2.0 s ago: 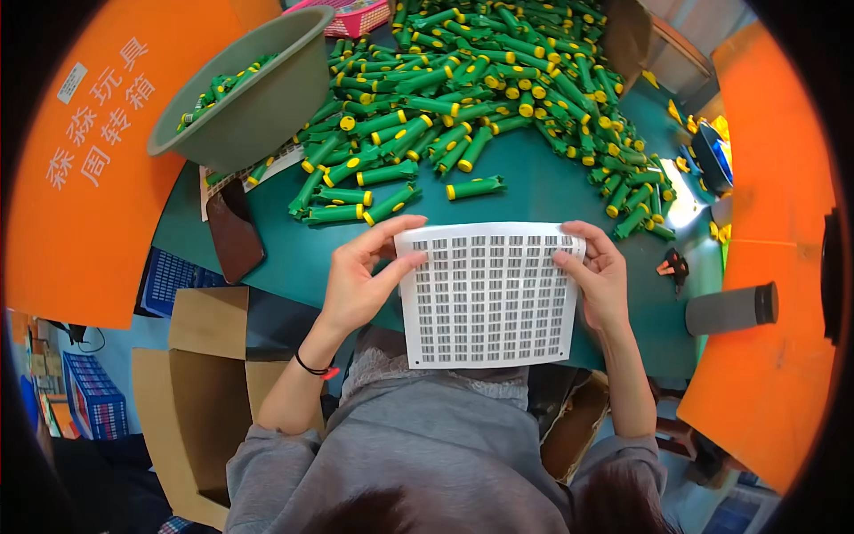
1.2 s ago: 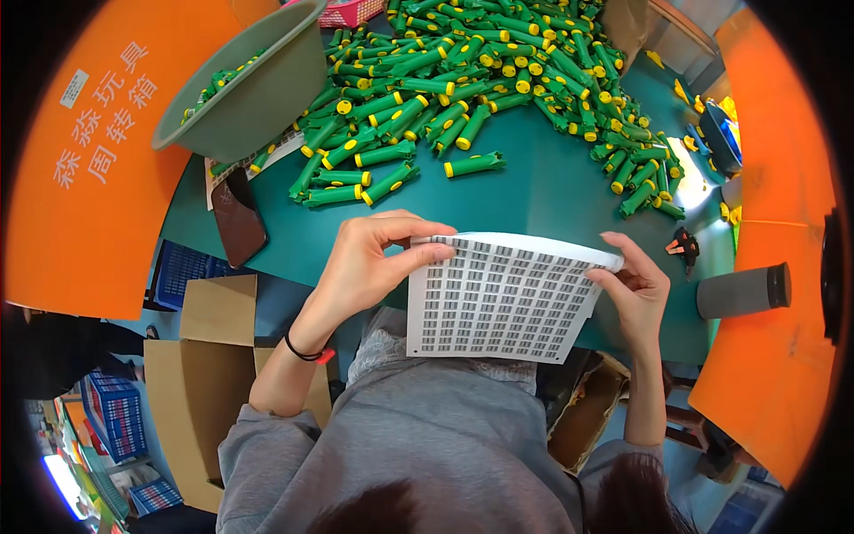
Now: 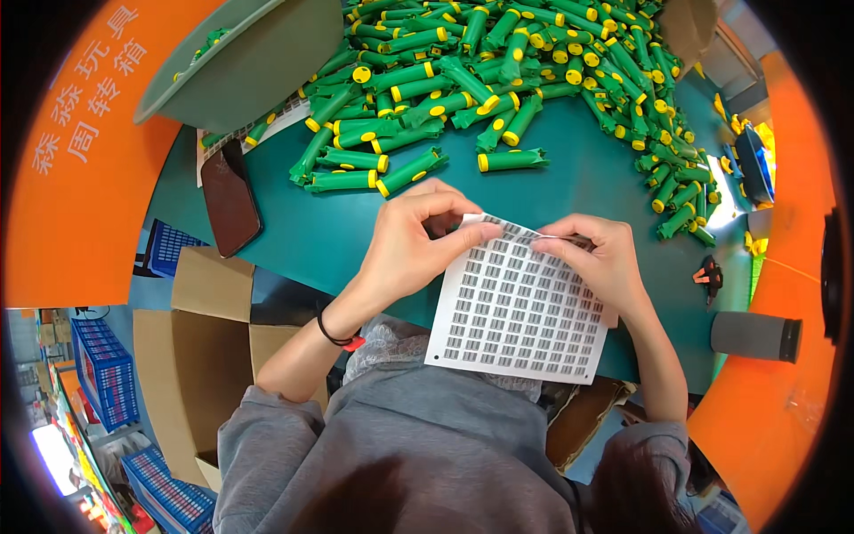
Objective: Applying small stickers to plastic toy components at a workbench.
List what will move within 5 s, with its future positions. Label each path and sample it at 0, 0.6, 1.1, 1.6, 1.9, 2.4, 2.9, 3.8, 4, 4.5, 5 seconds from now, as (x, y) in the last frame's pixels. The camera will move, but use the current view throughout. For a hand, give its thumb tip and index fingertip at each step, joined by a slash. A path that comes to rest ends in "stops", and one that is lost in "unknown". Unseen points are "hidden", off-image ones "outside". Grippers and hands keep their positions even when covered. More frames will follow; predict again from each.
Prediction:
white barcode sticker sheet: (520, 304) (540, 304) (541, 300) (538, 298) (548, 282) (548, 282) (548, 282) (548, 282) (548, 282) (545, 294) (536, 290)
green toy tube with yellow cap: hidden (534, 138) (534, 138) (534, 138) (535, 139) (545, 137) (538, 204) (537, 205) (539, 208) (201, 7) hidden
small barcode sticker: hidden hidden hidden hidden (515, 168) (538, 126) (552, 212) (553, 212) (552, 214) hidden hidden
left hand: (487, 232)/(477, 223) (487, 225)/(482, 211) (486, 221)/(479, 209) (491, 221)/(484, 211) (499, 166)/(493, 160) (522, 123)/(516, 118) (535, 207)/(528, 204) (548, 202)/(538, 198) (559, 199)/(537, 219) outside (495, 221)/(493, 209)
right hand: (544, 246)/(542, 236) (537, 235)/(534, 226) (536, 232)/(533, 223) (535, 229)/(534, 221) (556, 177)/(555, 151) (562, 166)/(563, 140) (561, 240)/(560, 201) (560, 240)/(559, 200) (560, 236)/(560, 197) (539, 227)/(542, 214) (536, 225)/(536, 219)

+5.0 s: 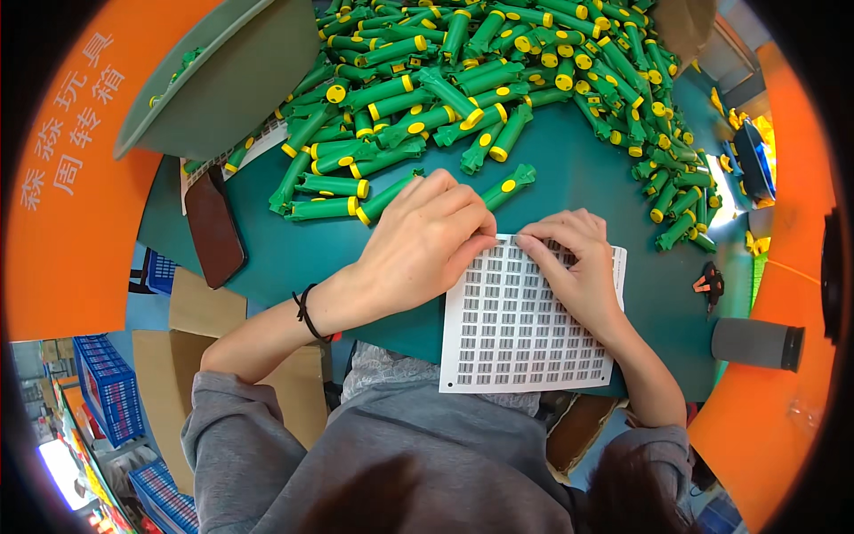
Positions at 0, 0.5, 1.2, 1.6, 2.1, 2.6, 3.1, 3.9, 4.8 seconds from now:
white barcode sticker sheet: (528, 316) (531, 279) (533, 281) (533, 281) (533, 281) (527, 289) (523, 304) (521, 292) (521, 292)
green toy tube with yellow cap: (504, 188) (497, 189) (534, 240) (535, 243) (536, 249) (119, 71) hidden hidden hidden
green toy tube with yellow cap: (511, 132) (511, 132) (511, 132) (511, 132) (511, 132) (511, 132) (511, 132) (534, 125) (543, 243)
small barcode sticker: hidden (492, 172) (552, 253) (553, 252) (550, 251) hidden hidden hidden hidden
small barcode sticker: hidden hidden hidden hidden hidden hidden hidden (494, 183) (561, 256)
left hand: (484, 245)/(482, 232) (471, 179)/(466, 172) (524, 249)/(518, 240) (527, 248)/(523, 238) (555, 245)/(533, 258) (135, 47)/(139, 41) (486, 228)/(487, 219) (477, 188)/(469, 173) (546, 251)/(540, 241)
right hand: (528, 244)/(529, 238) (517, 212)/(504, 185) (560, 268)/(566, 226) (557, 276)/(566, 235) (558, 273)/(566, 230) (535, 221)/(537, 200) (531, 231)/(532, 224) (540, 147)/(562, 141) (560, 274)/(567, 230)

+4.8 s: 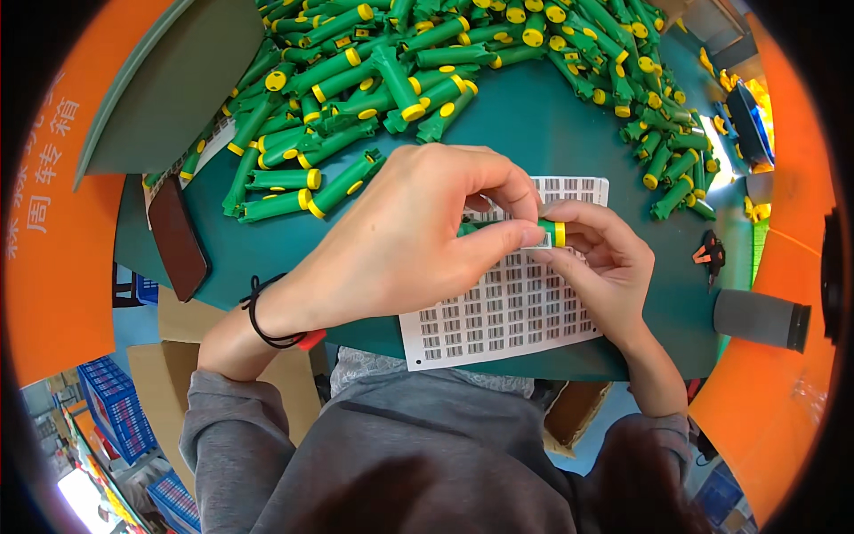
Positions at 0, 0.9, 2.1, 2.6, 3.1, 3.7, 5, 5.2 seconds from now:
white barcode sticker sheet: (503, 276) (503, 276) (503, 276) (503, 276) (487, 281) (480, 289) (483, 271) (483, 271)
green toy tube with yellow cap: (512, 232) (516, 240) (523, 248) (463, 221) hidden hidden hidden hidden
green toy tube with yellow cap: (447, 111) (447, 111) (447, 111) (447, 111) (447, 111) (447, 111) (509, 213) (520, 221)
small barcode sticker: hidden hidden hidden hidden hidden hidden (537, 209) (547, 228)
left hand: (521, 235)/(515, 223) (516, 235)/(511, 224) (541, 229)/(524, 222) (487, 191)/(469, 206) (449, 200)/(444, 170) (452, 214)/(461, 196) (513, 212)/(509, 192) (527, 229)/(526, 210)
right hand: (543, 257)/(547, 207) (540, 263)/(542, 214) (548, 261)/(557, 214) (533, 236)/(541, 174) (512, 201)/(508, 192) (504, 205)/(503, 200) (552, 221)/(538, 180) (553, 246)/(546, 197)

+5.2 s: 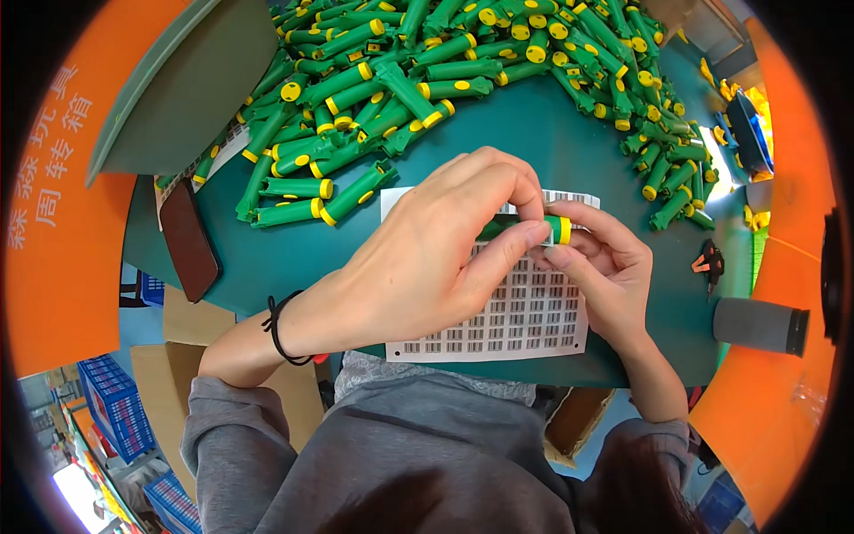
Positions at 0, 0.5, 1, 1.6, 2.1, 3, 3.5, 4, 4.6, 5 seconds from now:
white barcode sticker sheet: (486, 278) (486, 278) (486, 278) (486, 278) (486, 278) (469, 291) (480, 286) stops
green toy tube with yellow cap: (520, 228) (520, 235) (521, 235) (526, 241) (486, 170) hidden hidden hidden hidden hidden
green toy tube with yellow cap: hidden hidden hidden hidden hidden hidden hidden (617, 168) (538, 199) (523, 231)
small barcode sticker: hidden hidden hidden hidden hidden hidden (491, 225) (520, 129) (495, 99) (533, 225)
left hand: (527, 236)/(526, 218) (523, 238)/(522, 220) (521, 238)/(521, 220) (546, 232)/(525, 246) (447, 159)/(452, 176) (472, 229)/(486, 209) (477, 226)/(481, 215) (511, 225)/(509, 138) (507, 179)/(477, 100) (524, 218)/(524, 198)
right hand: (552, 253)/(546, 206) (549, 262)/(547, 211) (548, 262)/(547, 211) (548, 266)/(546, 216) (545, 243)/(549, 182) (533, 231)/(534, 222) (586, 143)/(605, 125) (601, 183)/(647, 131) (569, 232)/(577, 188) (552, 255)/(553, 210)

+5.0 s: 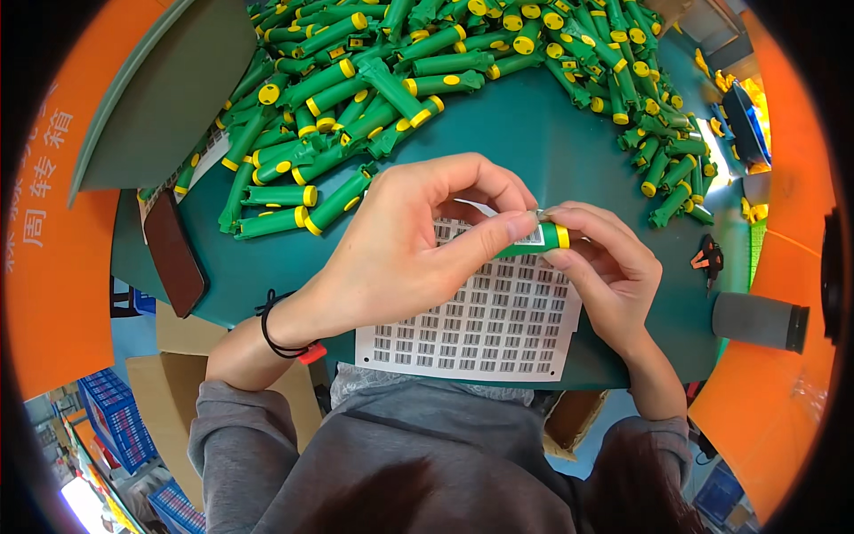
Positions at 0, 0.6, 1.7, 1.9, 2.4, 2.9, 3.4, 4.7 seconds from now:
green toy tube with yellow cap: (520, 239) (551, 292) (533, 216) (533, 210) (517, 226) (487, 231) (485, 237) (484, 243)
small barcode sticker: (531, 235) hidden (582, 271) (577, 258) (534, 219) (508, 229) (504, 236) (498, 242)
left hand: (522, 228)/(521, 206) (527, 256)/(552, 216) (517, 241)/(549, 222) (531, 254)/(561, 236) (503, 224)/(501, 207) (489, 226)/(481, 220) (486, 232)/(479, 223) (484, 237)/(472, 227)
right hand: (550, 261)/(551, 215) (592, 166)/(519, 180) (562, 232)/(552, 195) (560, 221)/(546, 192) (535, 248)/(539, 199) (520, 252)/(517, 205) (516, 256)/(512, 210) (514, 258)/(507, 215)

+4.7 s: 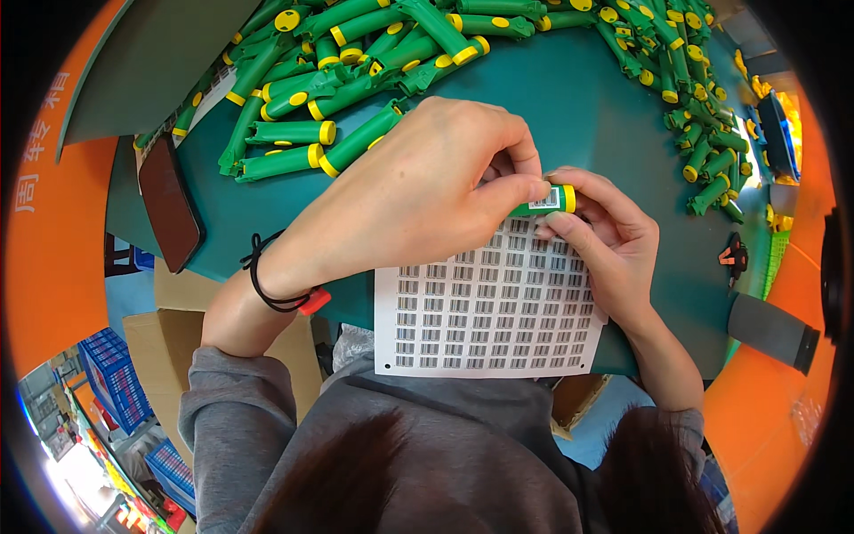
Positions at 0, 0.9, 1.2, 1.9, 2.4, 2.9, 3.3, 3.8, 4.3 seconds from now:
white barcode sticker sheet: (487, 287) (487, 287) (487, 287) (487, 287) (487, 287) (508, 274) (503, 261) (514, 244) (514, 244)
green toy tube with yellow cap: (526, 199) (528, 195) (526, 196) (534, 196) (536, 178) hidden hidden hidden hidden
small barcode sticker: hidden hidden hidden hidden hidden hidden hidden (554, 190) (565, 160)
left hand: (529, 191)/(515, 179) (536, 189)/(522, 183) (532, 189)/(519, 183) (545, 160)/(532, 162) (569, 184)/(556, 186) unknown
right hand: (556, 219)/(553, 172) (557, 217)/(554, 165) (556, 217)/(553, 169) (562, 218)/(561, 168) (560, 206)/(568, 153) (564, 204)/(573, 182) (581, 184)/(578, 172) (643, 151)/(655, 145) (699, 161)/(710, 176)

